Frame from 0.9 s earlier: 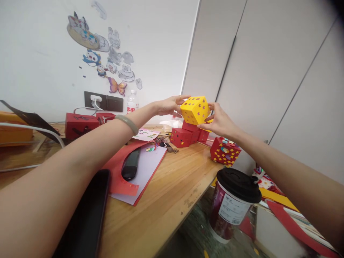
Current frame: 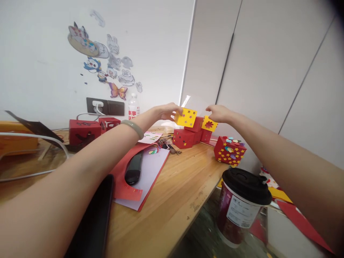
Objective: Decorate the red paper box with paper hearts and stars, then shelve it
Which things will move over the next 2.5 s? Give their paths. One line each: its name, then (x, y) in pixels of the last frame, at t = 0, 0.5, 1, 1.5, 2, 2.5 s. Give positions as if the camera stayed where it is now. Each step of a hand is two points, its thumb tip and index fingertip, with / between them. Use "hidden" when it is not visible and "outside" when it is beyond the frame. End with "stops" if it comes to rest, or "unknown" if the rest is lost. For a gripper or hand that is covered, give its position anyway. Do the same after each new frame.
yellow paper box with star cutouts: (186, 118) (174, 109) (180, 118) (185, 125) (191, 124) (191, 124)
left hand: (182, 115)/(185, 113) (163, 106)/(176, 104) (172, 115)/(180, 111) (176, 120)/(179, 114) (206, 107)/(204, 104) (209, 121)/(195, 121)
right hand: (208, 118)/(204, 111) (199, 124)/(193, 121) (199, 121)/(192, 117) (205, 111)/(198, 109) (221, 105)/(214, 102) outside/(343, 136)

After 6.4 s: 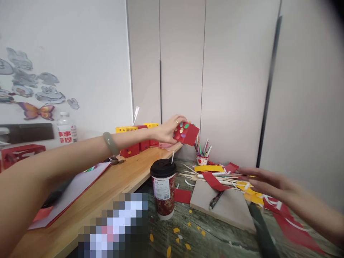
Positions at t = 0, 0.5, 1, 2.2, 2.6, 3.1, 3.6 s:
red paper box decorated with hearts and stars: (186, 133) (210, 153) (205, 136) (198, 136) (157, 114) (130, 114) (135, 118)
left hand: (177, 140)/(190, 124) (186, 155)/(192, 157) (195, 151)/(193, 119) (190, 146)/(196, 119) (154, 125)/(152, 103) (131, 123)/(126, 106) (130, 125)/(131, 111)
right hand: (250, 178)/(241, 172) (231, 168)/(221, 137) (226, 169)/(232, 129) (189, 145)/(207, 135) (193, 161)/(209, 146) (209, 171)/(217, 161) (210, 174)/(216, 164)

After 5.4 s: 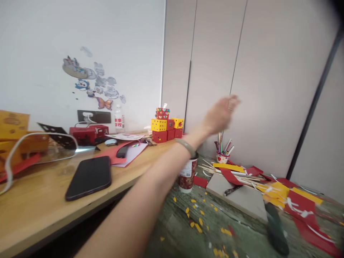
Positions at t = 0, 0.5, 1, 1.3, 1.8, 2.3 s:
small paper scraps: (198, 221) (198, 221) (228, 249) (252, 257) (239, 247) (237, 238)

